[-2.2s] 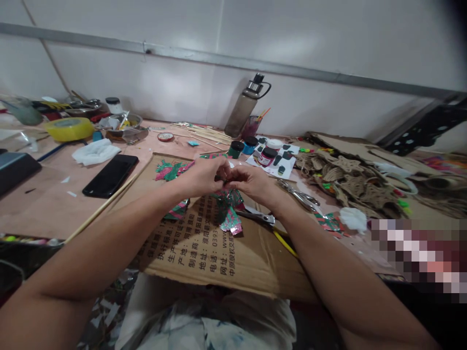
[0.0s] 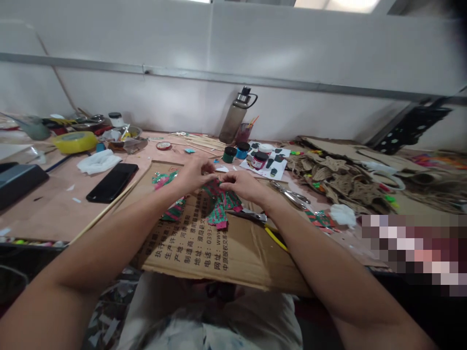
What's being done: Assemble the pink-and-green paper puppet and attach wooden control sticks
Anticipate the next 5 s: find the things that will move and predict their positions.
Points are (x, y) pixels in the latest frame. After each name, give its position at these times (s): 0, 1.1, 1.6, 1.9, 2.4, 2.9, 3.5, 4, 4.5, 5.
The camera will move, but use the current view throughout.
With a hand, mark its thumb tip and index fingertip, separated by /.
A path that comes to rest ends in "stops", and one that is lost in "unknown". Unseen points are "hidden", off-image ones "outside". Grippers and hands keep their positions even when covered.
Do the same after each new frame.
pink-and-green paper puppet: (217, 199) (195, 189) (187, 194) (189, 182) (199, 150) (201, 160) (176, 172) stops
left hand: (216, 176)/(214, 175) (169, 148)/(169, 153) (162, 147)/(163, 152) (154, 143)/(155, 149) (168, 142)/(177, 157) (190, 181)/(193, 180) (177, 148)/(178, 150) stops
right hand: (220, 186)/(221, 189) (207, 181)/(204, 175) (183, 186)/(178, 180) (184, 170)/(186, 169) (196, 118)/(202, 115) (201, 133)/(209, 134) (181, 162)/(186, 156) (198, 169)/(197, 167) (188, 197)/(184, 192) (192, 180)/(197, 183)

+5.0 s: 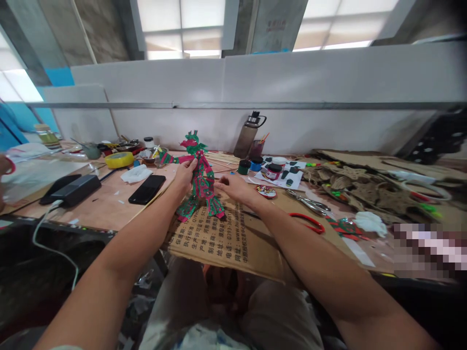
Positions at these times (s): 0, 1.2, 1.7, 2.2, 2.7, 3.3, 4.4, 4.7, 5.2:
pink-and-green paper puppet: (201, 179) (216, 194) stops
left hand: (201, 157)/(199, 161) (207, 174)/(204, 182) (195, 181)/(195, 176) (200, 184)/(195, 183) (202, 183)/(197, 185) (205, 212)/(201, 206) (214, 208)/(202, 206) (217, 204)/(202, 204) (218, 201)/(201, 203)
right hand: (213, 186)/(218, 189) (239, 185)/(234, 183) (241, 187)/(236, 184) (233, 185)/(233, 185) (228, 189)/(226, 188) (218, 212)/(215, 203) (223, 214)/(213, 201) (228, 171)/(225, 170) (249, 151)/(245, 152)

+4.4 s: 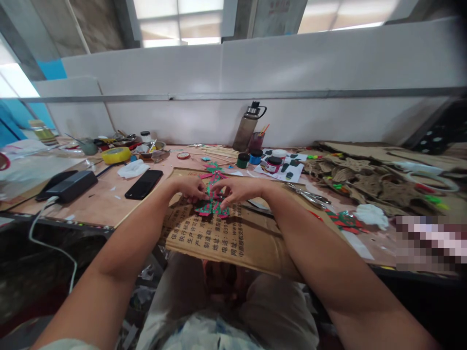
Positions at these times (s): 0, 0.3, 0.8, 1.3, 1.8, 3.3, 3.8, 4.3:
left hand: (210, 203)/(199, 201) (214, 199)/(199, 199) (214, 195)/(198, 198) (212, 188)/(200, 194) (200, 175)/(197, 175) (206, 168)/(208, 172) stops
right hand: (219, 208)/(210, 196) (224, 165)/(222, 164) (246, 143)/(242, 144) (273, 128)/(269, 130) (269, 133)/(263, 134) unknown

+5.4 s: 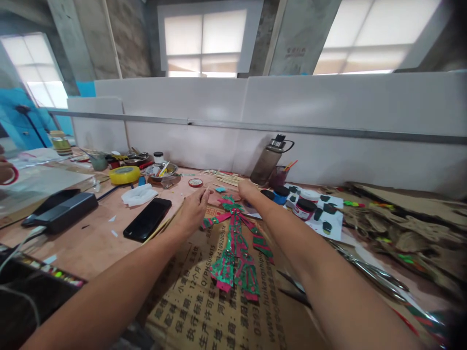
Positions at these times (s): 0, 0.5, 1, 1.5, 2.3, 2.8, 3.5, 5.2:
bunch of wooden control sticks: (202, 197) (202, 182) (202, 186) (180, 172) (194, 181) (196, 190) (196, 194) (201, 195)
left hand: (210, 192)/(214, 193) (205, 188)/(210, 188) (208, 186)/(213, 182) (188, 173)/(191, 175) (202, 181)/(205, 186) (202, 181)/(207, 185) (201, 184)/(202, 187) (208, 192)/(211, 191)
right hand: (233, 189)/(236, 184) (231, 182)/(227, 182) (223, 198)/(220, 200) (233, 191)/(231, 192) (239, 178)/(236, 177) (225, 179)/(228, 181) (209, 189)/(206, 193) unknown

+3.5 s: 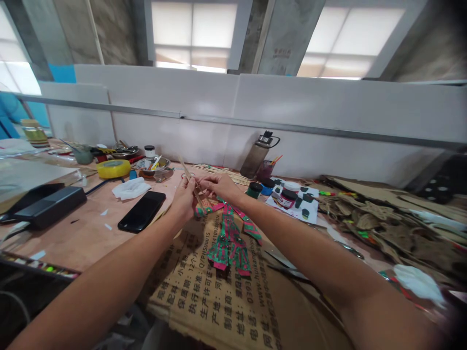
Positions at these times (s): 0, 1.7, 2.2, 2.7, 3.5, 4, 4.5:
pink-and-green paper puppet: (228, 231) (228, 231) (228, 231) (228, 225) (235, 220) (240, 220) (247, 230)
bunch of wooden control sticks: (192, 186) (196, 186) (203, 190) (198, 194) (203, 196) (205, 198) (235, 207)
left hand: (196, 176)/(197, 179) (203, 183)/(206, 182) (211, 183)/(212, 184) (198, 200)/(194, 201) (204, 205)/(202, 207) (210, 206)/(209, 210) (239, 222)/(229, 225)

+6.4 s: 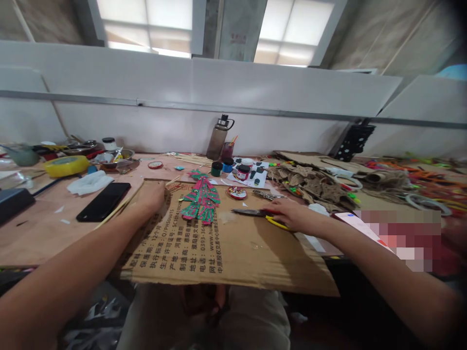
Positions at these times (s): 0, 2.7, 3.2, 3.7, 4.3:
bunch of wooden control sticks: (168, 186) (163, 193) (178, 186) stops
small red-rimmed dish with white inside: (155, 164) hidden (215, 171) (230, 191) (231, 194)
left hand: (160, 191)/(162, 190) (172, 194)/(177, 191) (172, 190)/(173, 191) stops

